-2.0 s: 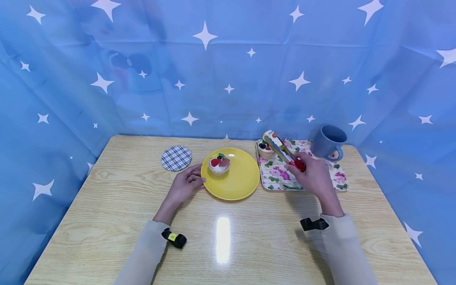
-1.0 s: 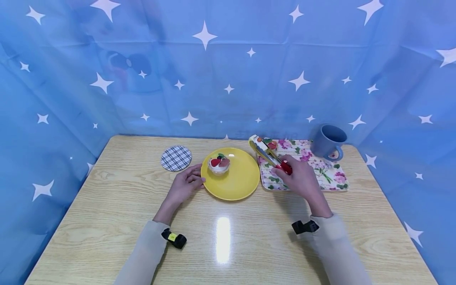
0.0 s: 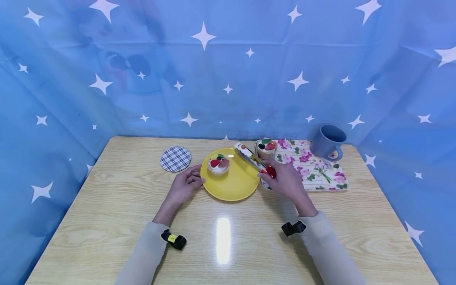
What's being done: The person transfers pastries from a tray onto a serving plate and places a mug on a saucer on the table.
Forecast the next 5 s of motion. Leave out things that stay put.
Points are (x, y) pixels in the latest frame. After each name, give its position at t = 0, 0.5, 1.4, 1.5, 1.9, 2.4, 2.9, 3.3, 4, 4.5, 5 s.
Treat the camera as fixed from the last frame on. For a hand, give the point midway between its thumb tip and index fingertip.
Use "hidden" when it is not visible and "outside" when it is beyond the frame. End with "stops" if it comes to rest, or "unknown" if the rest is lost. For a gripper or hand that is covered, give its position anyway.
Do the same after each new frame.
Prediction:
metal tongs with red handles: (262, 167) (256, 170) (254, 172) (254, 173) (255, 172) (257, 171) (263, 169) (269, 165) (277, 162) (282, 161) (287, 162)
rectangular white and yellow cake slice: (244, 150) (237, 155) (235, 160) stops
right hand: (266, 168) (260, 171) (257, 176) (257, 176) (258, 172) (260, 170) (264, 165) (273, 164) (281, 163) (286, 161) (290, 161)

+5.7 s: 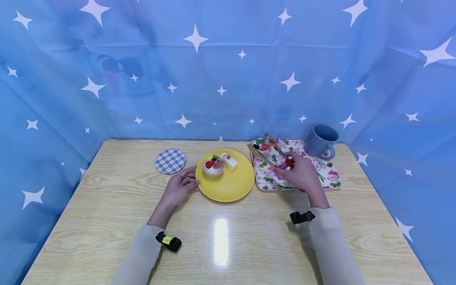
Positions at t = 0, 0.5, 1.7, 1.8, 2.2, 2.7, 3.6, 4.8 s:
metal tongs with red handles: (281, 163) (280, 164) (279, 165) (279, 165) (280, 164) (280, 163) (276, 166) (272, 174)
round fruit tart with dark berry: (261, 148) (262, 148) (263, 147) (263, 147) (264, 146) (262, 143) (256, 147) (249, 156)
right hand: (284, 162) (283, 165) (283, 164) (283, 164) (285, 163) (283, 164) (280, 166) (274, 175)

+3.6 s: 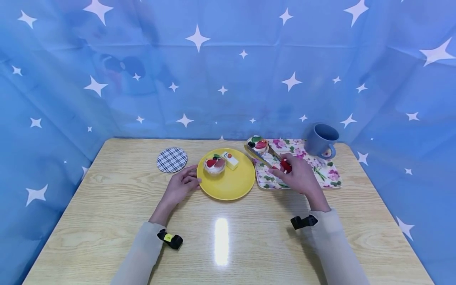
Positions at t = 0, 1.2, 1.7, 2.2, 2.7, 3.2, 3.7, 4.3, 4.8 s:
metal tongs with red handles: (277, 165) (273, 173) (273, 178) (272, 183) (270, 186) (269, 187) stops
round fruit tart with dark berry: (257, 146) (251, 155) (250, 161) (247, 165) (244, 168) (243, 170) (240, 174) stops
right hand: (280, 165) (275, 174) (274, 178) (273, 183) (271, 186) (270, 188) (267, 191) stops

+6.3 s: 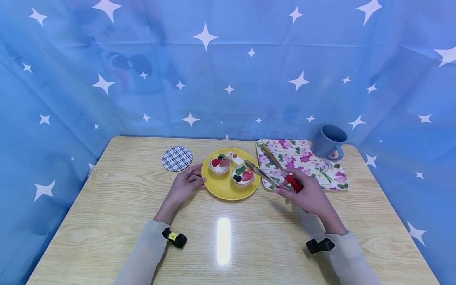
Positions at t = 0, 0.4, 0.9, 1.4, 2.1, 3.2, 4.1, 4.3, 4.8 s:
metal tongs with red handles: (285, 184) (294, 182) (305, 184) (315, 187) (325, 194) (325, 203) (323, 207) stops
right hand: (285, 181) (294, 179) (307, 179) (317, 183) (328, 191) (329, 200) (329, 206) (329, 205) (327, 199)

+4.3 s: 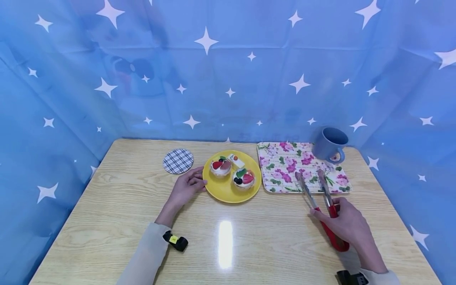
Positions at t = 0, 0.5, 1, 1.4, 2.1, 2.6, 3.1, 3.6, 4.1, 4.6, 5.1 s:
left hand: (211, 174) (210, 174) (208, 173) (199, 170) (181, 166) (173, 164) stops
right hand: (330, 208) (328, 201) (328, 200) (329, 196) (336, 180) (339, 175) (346, 170) (350, 162) (350, 158) (350, 156) (348, 154)

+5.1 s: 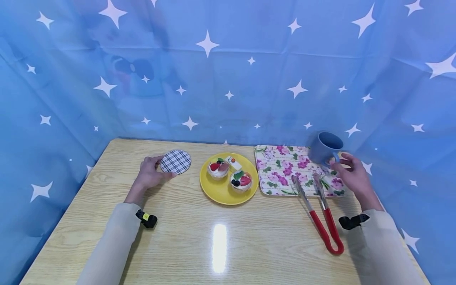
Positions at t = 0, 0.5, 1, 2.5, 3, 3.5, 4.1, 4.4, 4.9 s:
blue mug: (326, 148) (326, 148) (326, 148) (328, 148) (329, 148) (329, 148) (324, 148) (320, 147) (311, 144)
right hand: (343, 158) (337, 160) (334, 158) (338, 157) (340, 158) (339, 158) (335, 158) (331, 157) (322, 156)

